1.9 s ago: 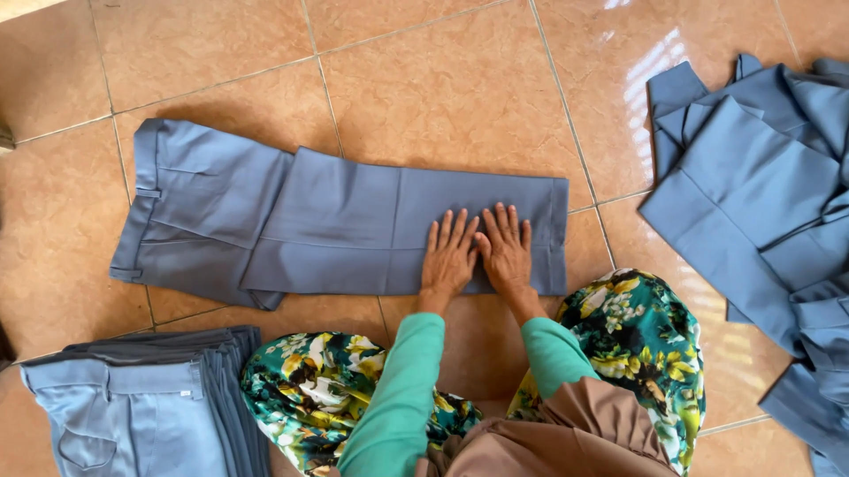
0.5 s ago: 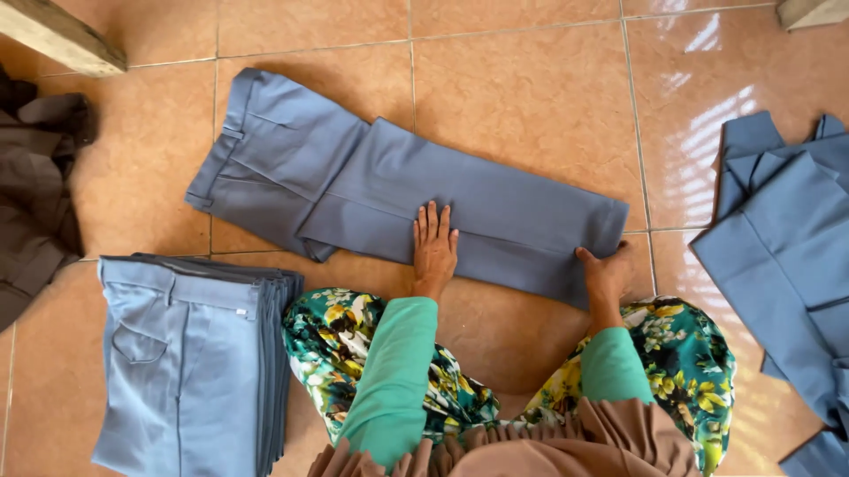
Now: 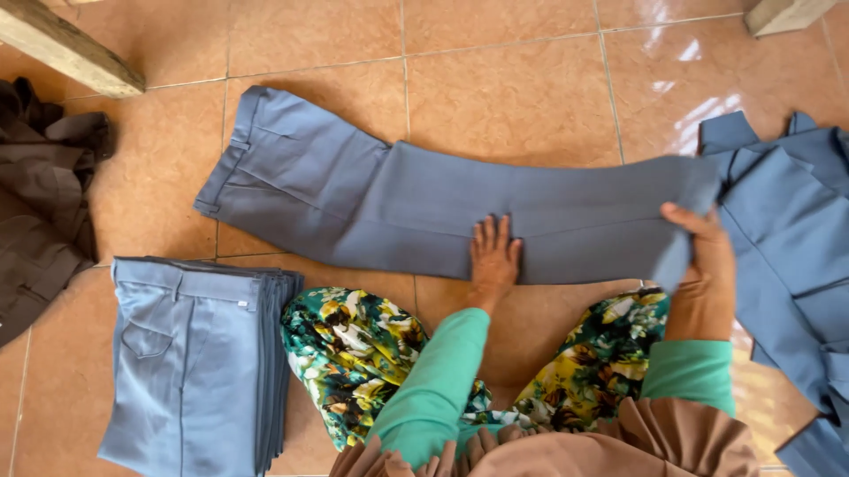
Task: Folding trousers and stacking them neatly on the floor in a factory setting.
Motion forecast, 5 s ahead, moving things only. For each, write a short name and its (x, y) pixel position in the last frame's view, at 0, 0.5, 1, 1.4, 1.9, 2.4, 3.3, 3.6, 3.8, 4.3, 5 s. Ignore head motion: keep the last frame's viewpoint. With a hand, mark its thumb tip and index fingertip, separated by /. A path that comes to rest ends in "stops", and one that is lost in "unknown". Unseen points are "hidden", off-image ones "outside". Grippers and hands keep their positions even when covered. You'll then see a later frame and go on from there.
blue-grey trousers: (444, 215) (447, 204) (431, 205) (422, 194) (423, 200) (422, 204) (424, 199) (438, 214) (492, 232) (475, 239) (470, 241)
left hand: (517, 241)/(502, 217) (559, 236)/(565, 228) (438, 227)/(431, 220) (454, 224)/(449, 201) (434, 209)/(422, 188) (477, 186)/(474, 163) (447, 256)/(431, 232) (456, 270)/(443, 251) (518, 290)/(509, 272) (398, 235)/(422, 245) (407, 284)/(389, 242)
right hand: (662, 210)/(678, 182) (575, 182)/(643, 122) (528, 210)/(532, 198) (518, 215)/(520, 200) (573, 225)/(595, 208) (557, 189)/(573, 168) (569, 257)/(603, 239) (596, 238)/(595, 232) (626, 229)/(630, 210) (466, 256)/(466, 235) (521, 260)/(524, 243)

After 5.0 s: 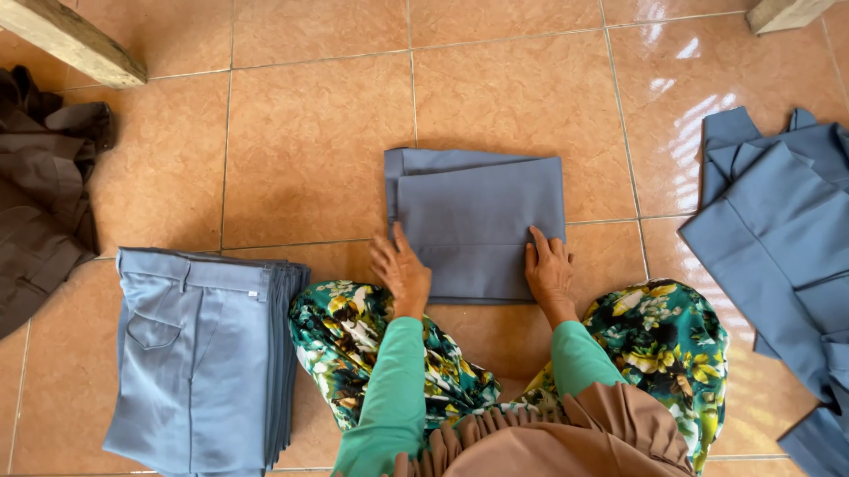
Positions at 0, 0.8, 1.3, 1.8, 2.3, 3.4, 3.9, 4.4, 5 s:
blue-grey trousers: (478, 225) (510, 211) (506, 207) (509, 208) (509, 221) (518, 193) (513, 200) (507, 213) (516, 208)
left hand: (414, 269)/(396, 226) (481, 228)/(466, 207) (471, 214)/(464, 191) (466, 220)/(459, 197) (454, 249)/(420, 243) (516, 223)/(520, 247) (449, 233)/(424, 231) (519, 263)/(503, 232) (538, 257)/(532, 226)
right hand: (528, 244)/(531, 227) (553, 212)/(552, 197) (545, 187)/(550, 167) (555, 236)/(565, 213) (516, 295)/(541, 244) (554, 238)/(554, 242) (542, 264)/(555, 247) (582, 207)/(598, 199) (586, 195)/(615, 176)

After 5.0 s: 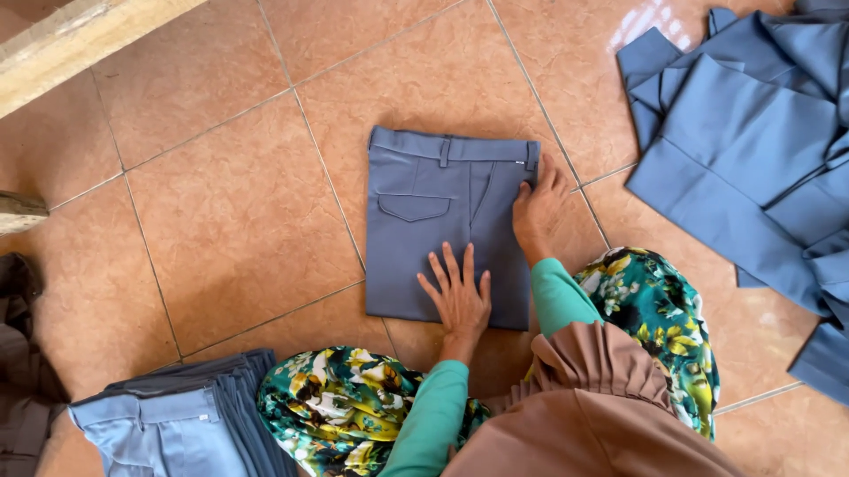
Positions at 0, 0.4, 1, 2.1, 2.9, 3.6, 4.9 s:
blue-grey trousers: (451, 225) (455, 225) (462, 225) (433, 263) outside outside hidden
left hand: (488, 272)/(470, 243) (467, 227)/(456, 200) (454, 271)/(431, 244) (413, 332)/(398, 324) outside outside (593, 245)/(588, 209)
right hand: (521, 185)/(543, 156) (484, 194)/(496, 165) (488, 193)/(501, 165) (519, 228)/(524, 230) (155, 414)/(155, 371) (184, 410)/(172, 389) (624, 236)/(650, 208)

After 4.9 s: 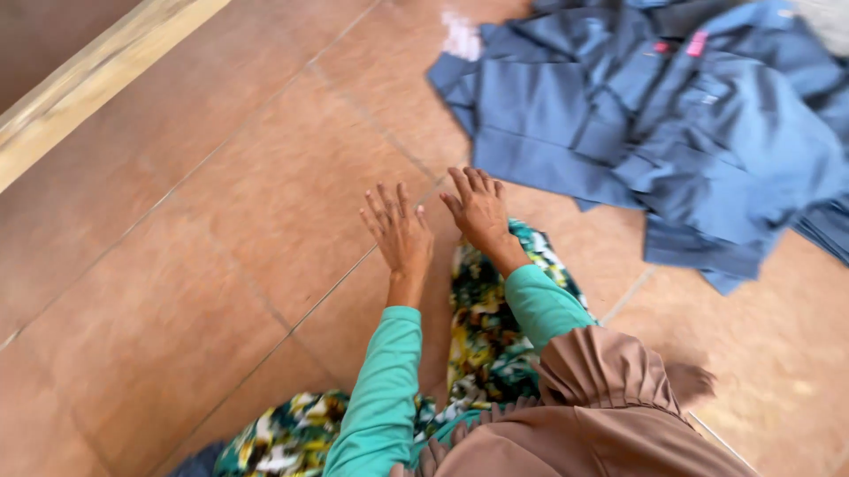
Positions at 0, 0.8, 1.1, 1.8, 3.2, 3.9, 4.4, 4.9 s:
blue-grey trousers: (736, 152) (740, 159) (668, 168) (683, 117) (658, 47) (567, 154) (426, 190) (342, 249)
left hand: (420, 212)/(400, 185) (581, 167)/(552, 175) (482, 174)/(459, 149) (535, 89)/(533, 93) (413, 48)/(418, 17) (332, 238)/(334, 220) (236, 356)/(231, 340) (268, 327)/(308, 328)
right hand: (443, 197)/(451, 169) (567, 208)/(571, 188) (601, 131)/(599, 127) (617, 61)/(604, 59) (641, 112)/(629, 101) (490, 189)/(481, 188) (368, 251)/(358, 250) (312, 317)/(309, 312)

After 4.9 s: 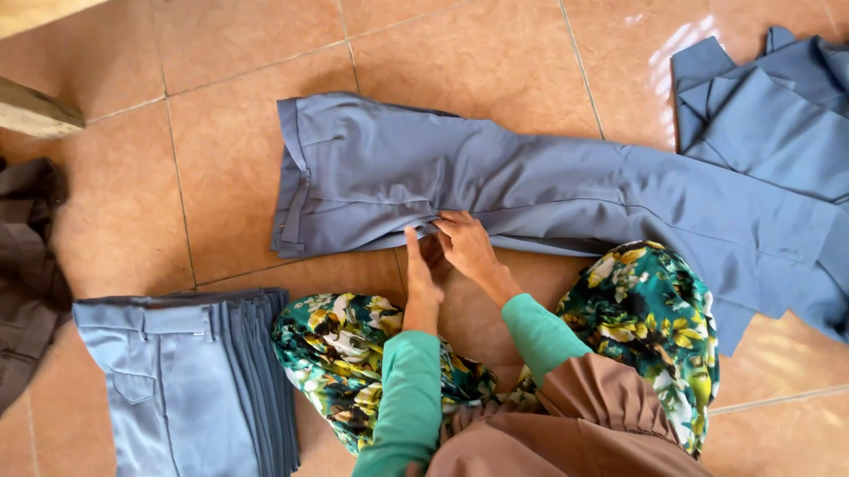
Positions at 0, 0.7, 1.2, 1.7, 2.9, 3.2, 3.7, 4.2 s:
blue-grey trousers: (544, 192) (407, 197) (410, 206) (407, 207) (410, 207) (409, 193) (397, 214) (398, 218)
left hand: (403, 220)/(421, 240) (319, 250)/(284, 244) (388, 251)/(385, 251) (352, 220)/(346, 233) (367, 200)/(365, 200) (329, 236)/(335, 231) (327, 232)/(324, 229) (346, 251)/(322, 237)
right hand: (436, 233)/(435, 227) (468, 266)/(459, 243) (608, 192)/(637, 175) (624, 183)/(653, 178) (641, 155)/(658, 127) (607, 185)/(625, 160) (628, 220)/(634, 193) (600, 213)/(637, 197)

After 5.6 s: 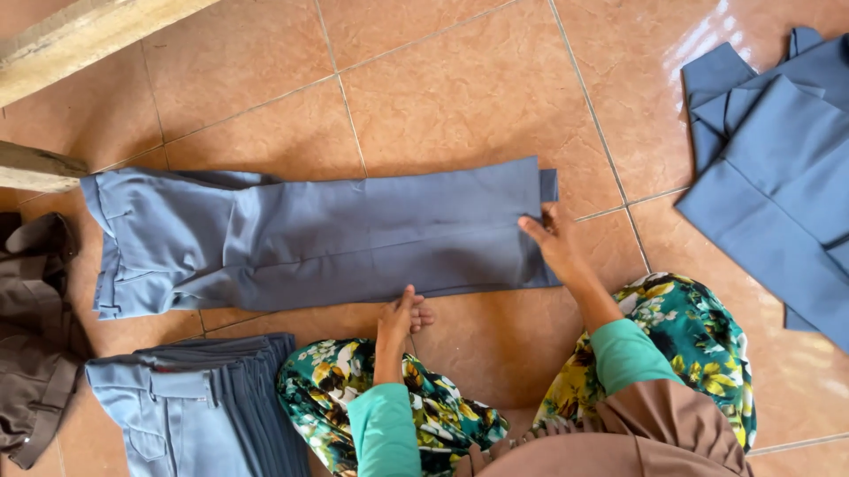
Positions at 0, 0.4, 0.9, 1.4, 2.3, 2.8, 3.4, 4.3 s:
blue-grey trousers: (325, 241) (326, 244) (325, 244) (327, 244) (355, 247) (432, 245) (402, 237) (393, 235)
left hand: (413, 287)/(423, 298) (375, 286)/(379, 294) (439, 251)/(437, 232) (380, 212)/(359, 191) (433, 252)/(414, 230) (369, 211)/(374, 192) (320, 167)/(311, 156) (235, 296)/(216, 314)
right hand: (524, 220)/(536, 215) (542, 226)/(555, 215) (481, 229)/(481, 206) (507, 204)/(523, 178) (579, 233)/(593, 219) (497, 186)/(499, 170) (433, 157)/(441, 158) (360, 309)/(344, 293)

